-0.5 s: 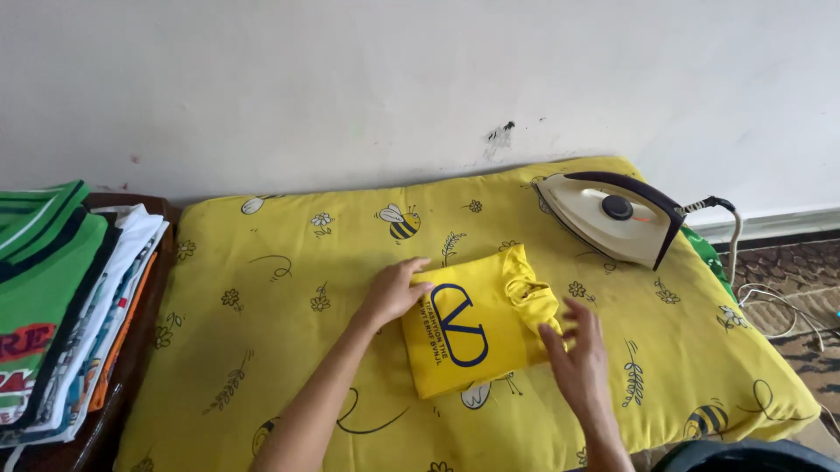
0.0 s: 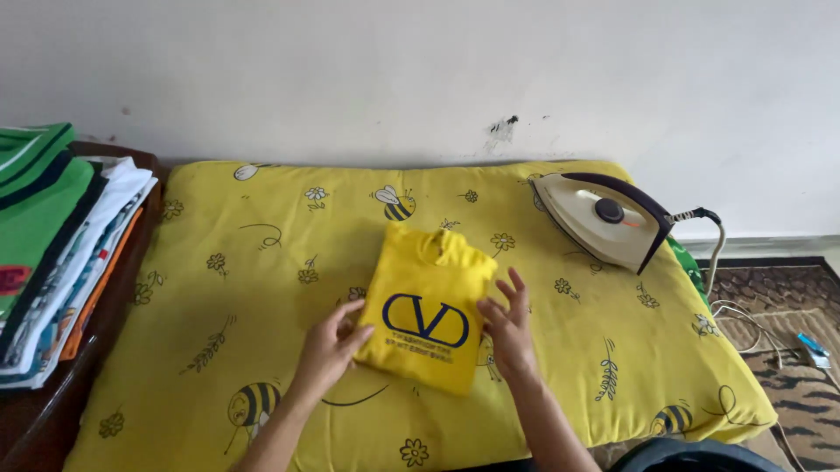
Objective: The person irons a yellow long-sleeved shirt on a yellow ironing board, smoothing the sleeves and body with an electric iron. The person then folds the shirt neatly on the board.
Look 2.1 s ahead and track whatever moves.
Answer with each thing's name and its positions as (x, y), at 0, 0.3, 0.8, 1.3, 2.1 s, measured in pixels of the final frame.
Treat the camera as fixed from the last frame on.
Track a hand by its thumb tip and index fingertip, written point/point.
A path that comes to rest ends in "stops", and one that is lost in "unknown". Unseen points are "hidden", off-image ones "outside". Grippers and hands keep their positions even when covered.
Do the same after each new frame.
folded yellow shirt with navy logo: (428, 307) (414, 317) (415, 318) (414, 316) (411, 308)
left hand: (370, 331)/(364, 303) (352, 342)/(335, 315) (370, 315)/(347, 276) (380, 334)/(345, 294) (397, 332)/(378, 285)
right hand: (483, 303)/(512, 269) (483, 293)/(482, 284) (462, 308)/(469, 328) (468, 304)/(468, 324) (461, 309)/(464, 282)

